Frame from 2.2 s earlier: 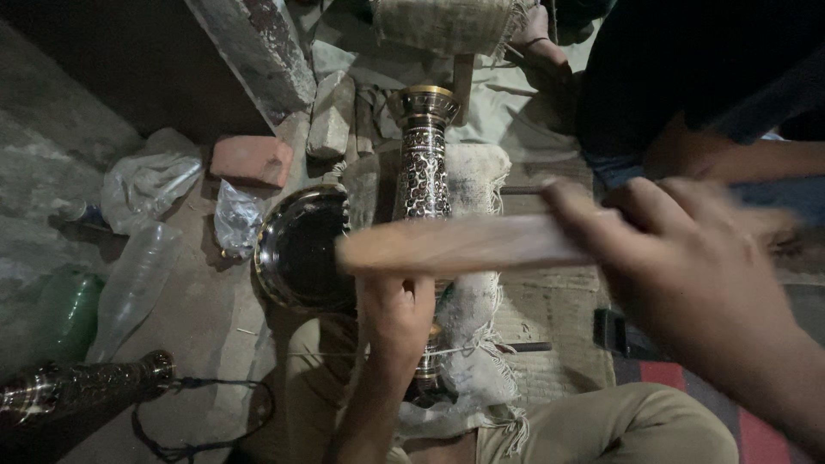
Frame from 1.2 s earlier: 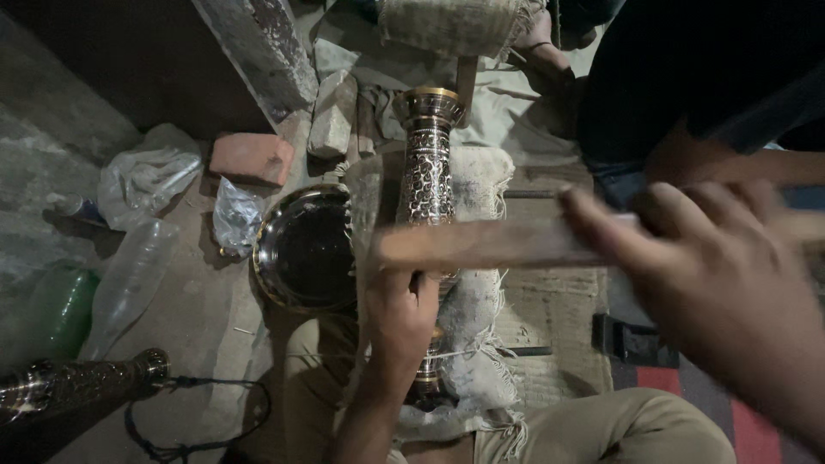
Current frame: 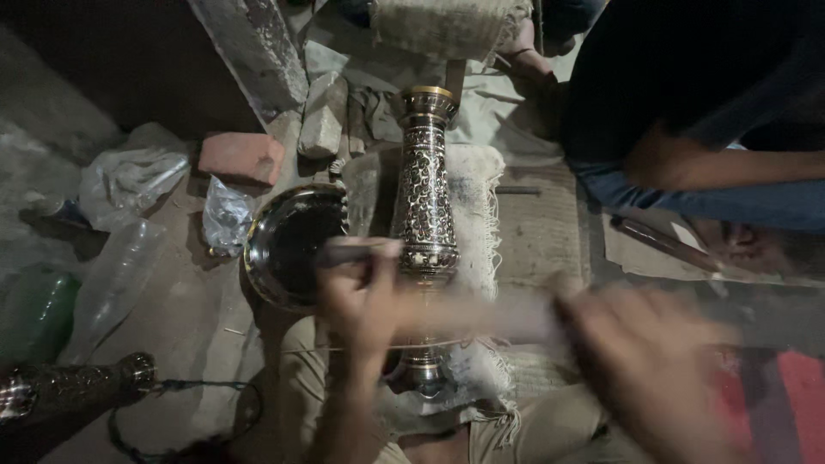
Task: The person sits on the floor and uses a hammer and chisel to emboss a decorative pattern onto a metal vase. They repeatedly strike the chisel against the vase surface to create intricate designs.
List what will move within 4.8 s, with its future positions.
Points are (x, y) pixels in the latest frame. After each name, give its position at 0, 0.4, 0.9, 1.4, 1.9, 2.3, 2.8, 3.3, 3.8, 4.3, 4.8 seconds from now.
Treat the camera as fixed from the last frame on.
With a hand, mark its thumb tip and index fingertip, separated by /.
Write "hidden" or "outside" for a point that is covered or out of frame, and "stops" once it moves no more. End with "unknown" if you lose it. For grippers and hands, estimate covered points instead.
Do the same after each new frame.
wooden mallet stick: (541, 318) (461, 398) (567, 294) (569, 287) (627, 300) (632, 304) (570, 306) (590, 321) (653, 314) (585, 318) (527, 331)
dark metal chisel: (351, 253) (314, 252) (451, 241) (460, 247) (462, 247) (462, 250) (462, 251) (462, 250) (477, 245) (474, 252) (488, 259)
engraved metal vase: (425, 232) (417, 238) (420, 196) stops
left hand: (396, 251)/(368, 241) (347, 266)/(324, 239) (441, 262)/(461, 230) (443, 267)/(469, 237) (440, 266)/(468, 243) (440, 267)/(469, 245) (438, 268)/(471, 244) (436, 268)/(469, 243) (445, 260)/(481, 234) (445, 262)/(482, 240) (461, 271)/(500, 251)
right hand: (574, 346)/(556, 303) (444, 421)/(421, 393) (521, 353)/(558, 317) (568, 341)/(614, 292) (562, 333)/(595, 292) (554, 330)/(588, 294) (559, 345)/(595, 306) (570, 353)/(611, 311) (584, 353)/(637, 321) (573, 359)/(613, 318) (524, 370)/(552, 323)

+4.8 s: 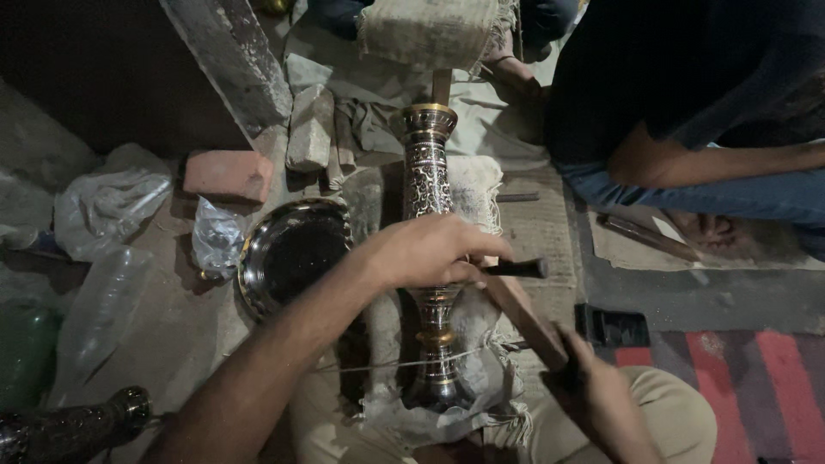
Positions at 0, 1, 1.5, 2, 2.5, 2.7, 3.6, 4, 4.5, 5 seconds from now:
wooden mallet stick: (541, 335) (637, 349) (597, 335) (626, 351) (602, 335) (636, 348) (483, 432) (440, 449) (549, 229) (479, 196)
dark metal chisel: (509, 269) (509, 271) (508, 272) (509, 273) (515, 267) (517, 273) (358, 276) (378, 252) (378, 267) (374, 266)
engraved metal vase: (429, 208) (429, 208) (429, 208) (429, 208) (429, 208) (429, 208) (432, 247) (428, 250) (417, 256) (417, 256)
left hand: (483, 284)/(520, 261) (483, 289)/(516, 266) (481, 288)/(508, 268) (481, 286)/(506, 269) (487, 284)/(513, 263) (491, 287)/(513, 263) (387, 294)/(373, 264) (407, 271)/(385, 248) (403, 276)/(385, 264) (395, 275)/(386, 266)
right hand: (542, 374)/(565, 326) (569, 379)/(613, 334) (577, 379)/(617, 342) (578, 385)/(621, 346) (591, 391)/(627, 343) (581, 390)/(621, 349) (483, 443)/(465, 421) (467, 430)/(445, 415) (580, 238)/(546, 188) (515, 225)/(450, 155)

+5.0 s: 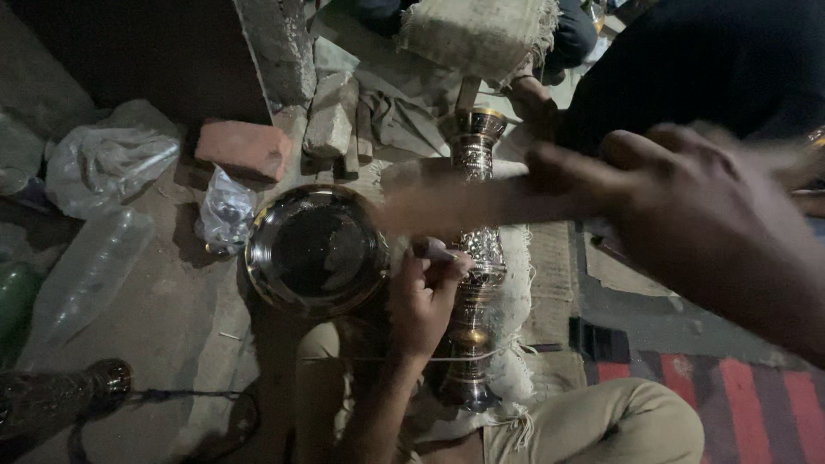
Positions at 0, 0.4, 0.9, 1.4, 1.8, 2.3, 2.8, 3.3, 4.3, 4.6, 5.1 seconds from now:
wooden mallet stick: (567, 196) (569, 203) (556, 199) (581, 220) (626, 225) (623, 235) (593, 235) (606, 230) (623, 240) (634, 252) (648, 259)
dark metal chisel: (438, 253) (439, 253) (440, 248) (454, 254) (466, 259) (467, 265) (466, 263) (464, 260) (469, 273) (470, 277) (490, 284)
left hand: (460, 263)/(449, 253) (461, 263)/(451, 248) (462, 262)/(454, 251) (469, 269)/(455, 261) (487, 271)/(476, 257) (494, 273)/(480, 250) (491, 273)/(477, 256) (492, 273)/(483, 250) (492, 278)/(483, 258) (492, 278)/(483, 264) (508, 285)/(497, 269)
right hand: (597, 227)/(547, 153) (595, 219)/(532, 152) (594, 227)/(543, 156) (616, 222)/(563, 162) (667, 248)/(632, 186) (650, 253)/(639, 182) (636, 262)/(607, 195) (643, 256)/(616, 191) (666, 263)/(643, 201) (683, 264)/(647, 204) (672, 265)/(630, 220)

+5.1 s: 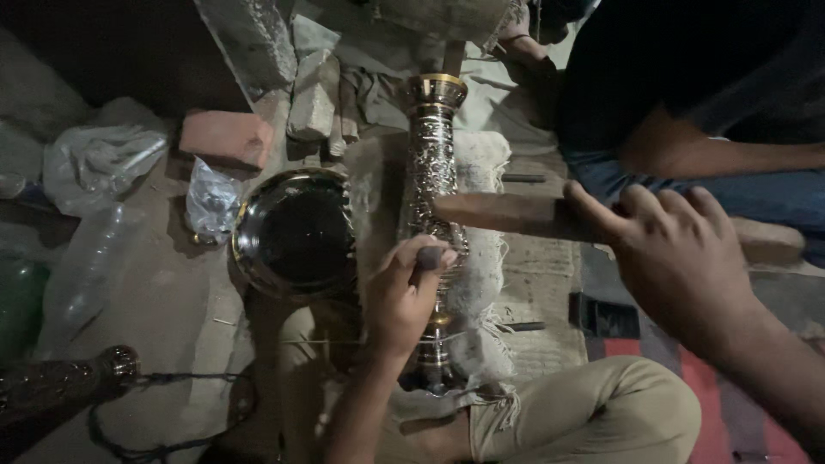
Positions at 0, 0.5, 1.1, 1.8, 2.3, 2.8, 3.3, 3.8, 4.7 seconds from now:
wooden mallet stick: (606, 223) (563, 208) (557, 207) (600, 223) (612, 226) (610, 251) (604, 238) (619, 221) (606, 245)
dark metal chisel: (428, 259) (423, 255) (422, 254) (422, 261) (422, 261) (433, 262) (445, 262) (451, 258) hidden
left hand: (449, 260)/(434, 242) (442, 256)/(431, 241) (439, 254)/(434, 241) (445, 253)/(437, 231) (447, 259)/(437, 234) (445, 264)/(430, 250) (465, 261)/(448, 245) stops
right hand: (633, 229)/(586, 180) (630, 242)/(596, 165) (616, 239)/(585, 169) (636, 237)/(599, 173) (661, 241)/(628, 179) (664, 260)/(623, 198) (626, 253)/(589, 208) (651, 253)/(647, 179) (642, 262)/(619, 194)

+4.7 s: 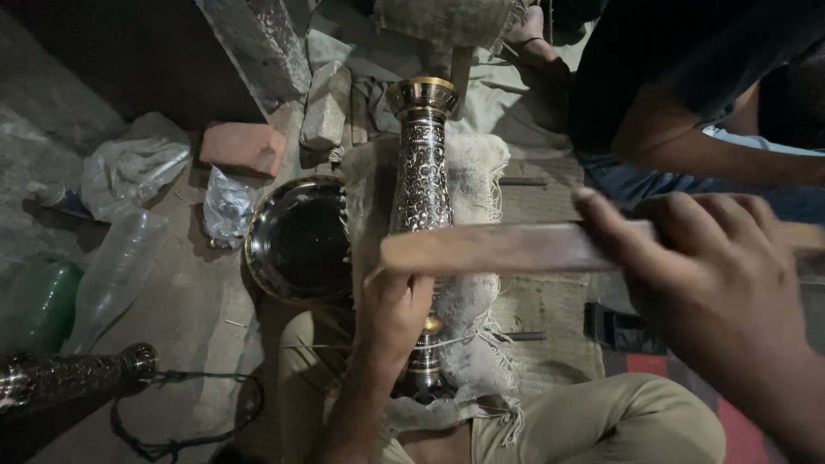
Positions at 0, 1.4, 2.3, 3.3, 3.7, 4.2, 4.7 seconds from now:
wooden mallet stick: (586, 246) (607, 262) (506, 314) (590, 364) (599, 383) (568, 355) (604, 366)
left hand: (429, 266)/(426, 244) (437, 277)/(434, 262) (431, 277)/(465, 259) (428, 278)/(463, 267) (427, 276)/(458, 268) (427, 274)/(464, 267) (448, 286)/(481, 270)
right hand: (629, 265)/(596, 191) (643, 273)/(614, 211) (511, 370)/(538, 319) (538, 374)/(575, 339) (546, 381)/(592, 347) (565, 378)/(607, 342) (552, 404)/(595, 377)

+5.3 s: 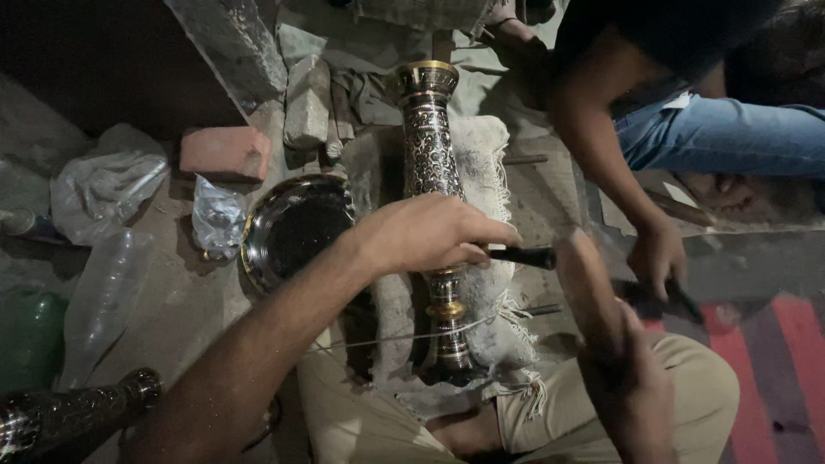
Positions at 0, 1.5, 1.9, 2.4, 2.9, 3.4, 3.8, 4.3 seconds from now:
wooden mallet stick: (596, 309) (625, 320) (600, 324) (622, 442) outside (537, 463) hidden hidden
dark metal chisel: (520, 256) (518, 248) (525, 258) (330, 334) (349, 380) (339, 370) (347, 336) (401, 311)
engraved metal vase: (433, 188) (433, 188) (433, 188) (433, 188) (433, 188) (433, 188) (433, 188) (436, 221)
left hand: (487, 266)/(518, 250) (487, 257)/(521, 247) (491, 254)/(526, 248) (360, 334)/(352, 307) (379, 390)/(369, 368) (368, 381)/(356, 358) (377, 352)/(367, 332) (426, 319)/(408, 296)
right hand: (585, 352)/(623, 320) (600, 366)/(643, 324) (588, 374)/(627, 329) (614, 416)/(640, 390) (634, 458)/(624, 412) (581, 319)/(573, 291) (548, 362)/(548, 340) (507, 395)/(485, 362)

